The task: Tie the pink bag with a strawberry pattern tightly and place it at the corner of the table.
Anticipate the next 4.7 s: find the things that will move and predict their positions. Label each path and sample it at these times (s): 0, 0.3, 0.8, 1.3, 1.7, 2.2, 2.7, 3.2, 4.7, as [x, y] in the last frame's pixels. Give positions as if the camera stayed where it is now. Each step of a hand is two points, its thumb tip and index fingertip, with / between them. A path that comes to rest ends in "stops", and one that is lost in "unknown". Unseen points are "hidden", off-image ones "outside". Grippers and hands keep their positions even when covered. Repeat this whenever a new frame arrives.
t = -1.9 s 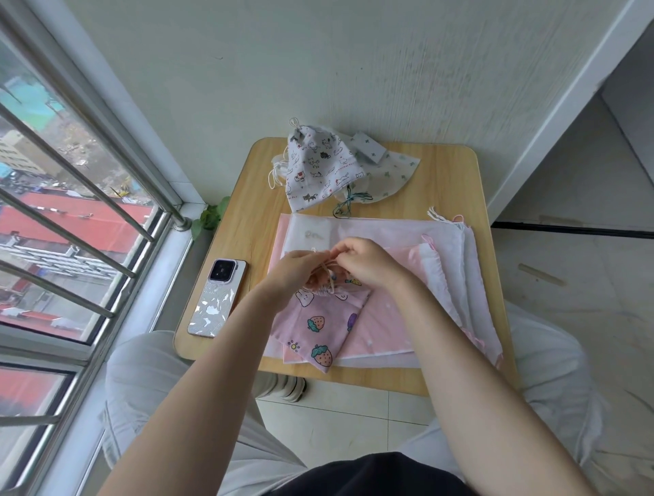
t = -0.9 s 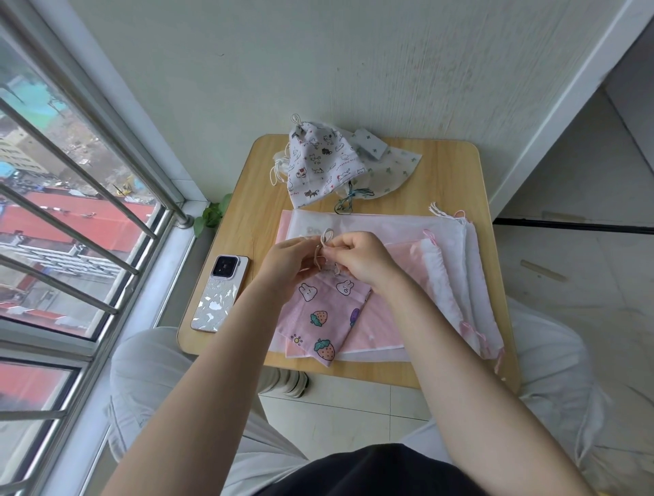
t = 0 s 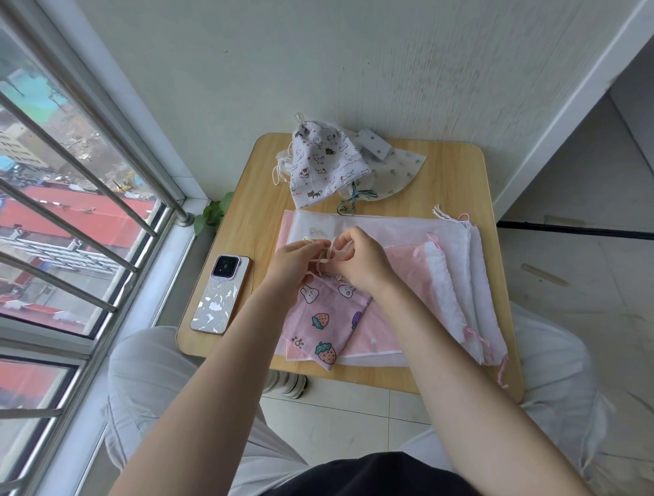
left hand: [323, 246]/[332, 246] [321, 243]/[332, 252] [309, 243]/[312, 253] [295, 245]/[301, 252] [297, 241]/[303, 250] [316, 253]/[315, 268] [322, 247]/[331, 261] [334, 237]/[326, 257] [327, 248]/[327, 258]
right hand: [320, 262]/[337, 248] [327, 266]/[336, 270] [353, 233]/[361, 244] [341, 250]/[358, 255] [328, 262]/[350, 278] [341, 261]/[365, 276] [351, 250]/[353, 259] [346, 253]/[351, 264] [342, 251]/[341, 252]

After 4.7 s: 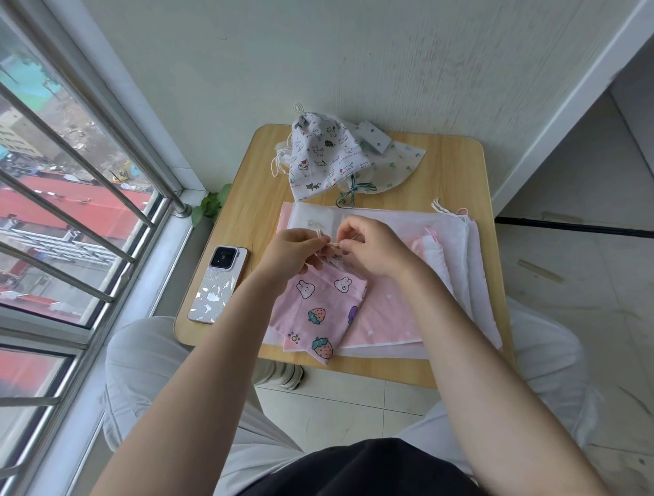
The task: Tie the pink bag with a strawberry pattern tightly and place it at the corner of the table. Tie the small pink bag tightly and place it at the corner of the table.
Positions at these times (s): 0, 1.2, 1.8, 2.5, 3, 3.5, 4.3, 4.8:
pink strawberry-print drawstring bag: [319, 310] [319, 312] [319, 312] [319, 314] [319, 314] [319, 313] [332, 260] [342, 120]
left hand: [326, 240]/[326, 250] [326, 245]/[326, 248] [323, 246]/[323, 246] [335, 248]/[334, 246] [332, 246]/[320, 259] [316, 268]/[314, 272] [330, 182]/[324, 200] [321, 210]/[321, 214]
right hand: [341, 243]/[340, 244] [337, 239]/[331, 239] [334, 250]/[335, 246] [338, 245]/[341, 248] [343, 250]/[337, 246] [348, 240]/[343, 235] [377, 206]/[381, 217] [360, 179]/[363, 191]

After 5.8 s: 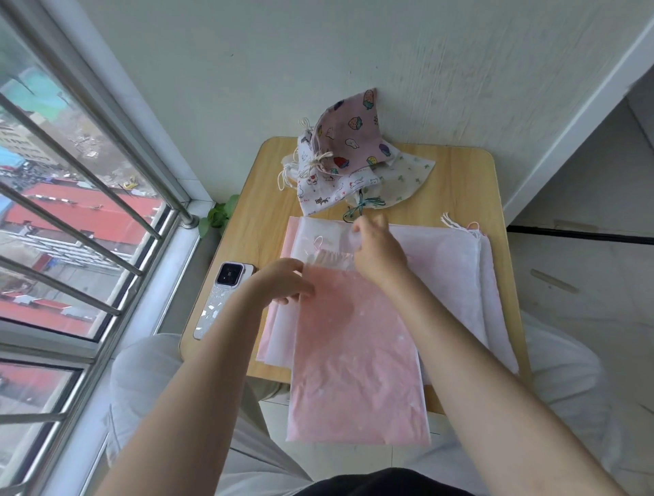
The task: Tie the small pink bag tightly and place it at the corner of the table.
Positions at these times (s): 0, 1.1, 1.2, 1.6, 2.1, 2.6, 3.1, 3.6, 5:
small pink drawstring bag: [357, 348] [351, 360] [352, 359] [349, 337] [349, 350] [345, 345] [352, 343] [354, 341] [350, 349]
left hand: [312, 293]/[309, 287] [306, 245]/[313, 246] [304, 245]/[313, 246] [258, 248]/[265, 246] [270, 242]/[278, 248] [305, 245]/[284, 280] [272, 280]/[266, 289] [286, 243]/[293, 255] [356, 265]/[358, 277]
right hand: [367, 247]/[359, 231] [376, 238]/[379, 265] [372, 238]/[371, 260] [414, 240]/[406, 241] [438, 231]/[430, 245] [375, 248]/[390, 274] [410, 258]/[419, 263] [392, 230]/[392, 229] [340, 232]/[339, 238]

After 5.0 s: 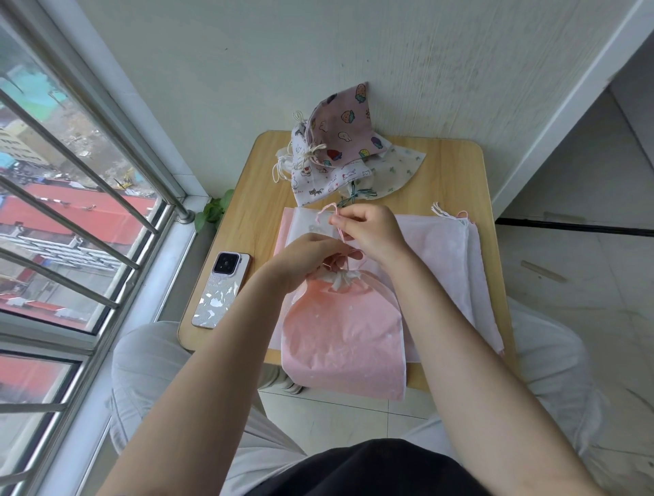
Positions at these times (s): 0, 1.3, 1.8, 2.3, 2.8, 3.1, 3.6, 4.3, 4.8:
left hand: [349, 250]/[350, 262] [339, 257]/[345, 249] [340, 252]/[343, 243] [345, 242]/[344, 239] [328, 241]/[330, 246] [313, 246]/[314, 252] [299, 253]/[304, 254] [327, 245]/[311, 264] [322, 245]/[306, 251]
right hand: [333, 218]/[332, 224] [343, 260]/[339, 260] [342, 259]/[338, 254] [359, 243]/[352, 247] [378, 197]/[388, 214] [365, 223]/[373, 228] [354, 266]/[349, 267] [347, 257]/[345, 259] [347, 254]/[350, 255]

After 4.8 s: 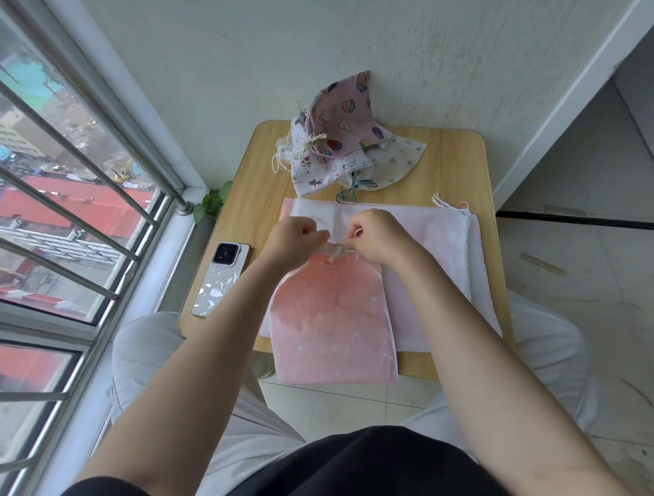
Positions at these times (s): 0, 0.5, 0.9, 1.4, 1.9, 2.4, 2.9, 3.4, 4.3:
small pink drawstring bag: [332, 316] [332, 323] [340, 326] [360, 325] [356, 324] [355, 325] [359, 324] [353, 323] [342, 329]
left hand: [322, 235]/[306, 241] [337, 234]/[328, 249] [344, 248]/[343, 260] [326, 238]/[324, 250] [333, 244]/[334, 239] [336, 244]/[325, 238] [335, 253]/[336, 249] [339, 248]/[335, 246] [340, 247]/[340, 247]
right hand: [347, 244]/[350, 245] [347, 249]/[349, 256] [327, 207]/[331, 220] [332, 242]/[331, 238] [339, 248]/[344, 236] [342, 257]/[345, 246] [340, 254]/[343, 244] [345, 246]/[340, 242] [344, 255]/[344, 248]

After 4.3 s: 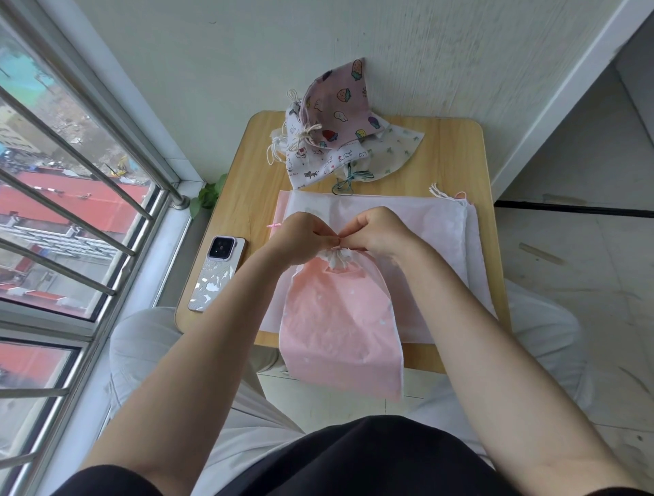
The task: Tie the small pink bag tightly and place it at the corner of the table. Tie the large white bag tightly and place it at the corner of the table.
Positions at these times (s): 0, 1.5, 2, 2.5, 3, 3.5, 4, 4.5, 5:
small pink drawstring bag: [339, 321] [339, 318] [340, 317] [344, 305] [392, 118] [355, 99] stops
large white drawstring bag: [434, 233] [434, 233] [434, 233] [434, 233] [434, 233] [434, 233] [376, 252] [385, 254] [374, 257]
left hand: [336, 239]/[337, 239] [336, 233]/[336, 249] [329, 243]/[319, 256] [343, 235]/[331, 228] [322, 128]/[316, 150] [324, 190]/[323, 200] [338, 210]/[339, 193] [362, 207]/[362, 205] [341, 206]/[337, 220]
right hand: [340, 247]/[340, 240] [342, 241]/[344, 240] [363, 224]/[367, 226] [345, 207]/[351, 205] [356, 111]/[356, 67] [378, 167]/[375, 170] [409, 207]/[399, 200] [415, 212]/[402, 210] [355, 202]/[349, 197]

